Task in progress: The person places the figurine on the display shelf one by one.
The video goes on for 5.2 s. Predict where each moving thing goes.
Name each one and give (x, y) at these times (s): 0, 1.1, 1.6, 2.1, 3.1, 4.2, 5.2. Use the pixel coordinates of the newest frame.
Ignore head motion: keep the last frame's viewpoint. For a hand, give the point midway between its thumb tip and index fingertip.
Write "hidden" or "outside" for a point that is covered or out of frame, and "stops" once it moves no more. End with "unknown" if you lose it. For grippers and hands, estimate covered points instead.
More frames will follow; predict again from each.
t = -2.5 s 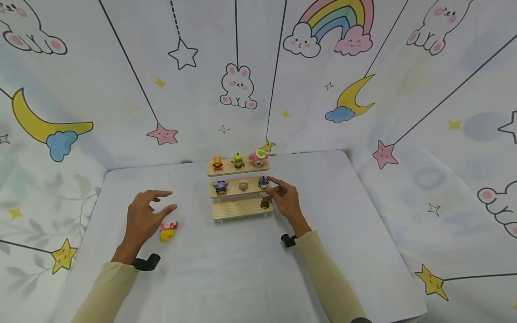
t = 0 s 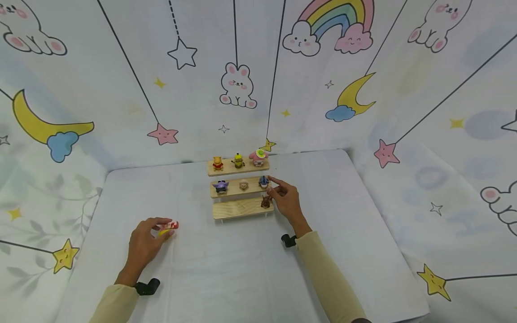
yellow duck figurine: (166, 232) (166, 233) (162, 229) (157, 229) (156, 230) (159, 222) (183, 219)
left hand: (171, 228) (166, 233) (159, 227) (150, 225) (155, 231) (156, 223) (183, 219)

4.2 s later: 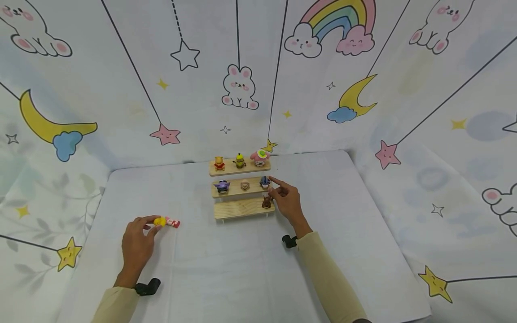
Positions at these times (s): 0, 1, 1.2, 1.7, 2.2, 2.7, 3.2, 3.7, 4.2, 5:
yellow duck figurine: (161, 222) (185, 218) (190, 217) (203, 215) (217, 213) (224, 211) (231, 210) (238, 211) (242, 211) (245, 211)
left hand: (158, 223) (185, 218) (190, 217) (203, 215) (217, 213) (225, 210) (233, 211) (240, 212) (243, 212) (247, 211)

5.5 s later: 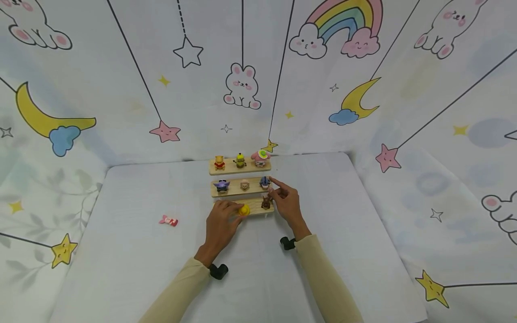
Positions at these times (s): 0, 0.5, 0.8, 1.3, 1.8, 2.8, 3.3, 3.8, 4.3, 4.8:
left hand: (246, 212) (247, 211) (247, 211) (243, 212) (228, 212) (188, 215) (181, 215) (174, 219) stops

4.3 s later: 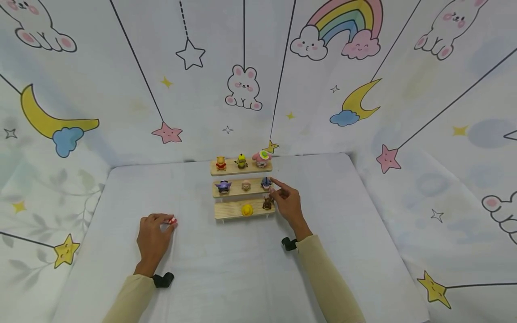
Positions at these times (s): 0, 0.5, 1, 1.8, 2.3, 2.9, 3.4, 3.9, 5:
pink and red bunny figurine: (171, 221) (171, 221) (170, 223) (170, 224) (171, 220) (174, 210) (181, 209) (194, 208) (220, 208)
left hand: (174, 221) (173, 221) (168, 221) (168, 225) (172, 222) (175, 209) (183, 208) (196, 207) (225, 206)

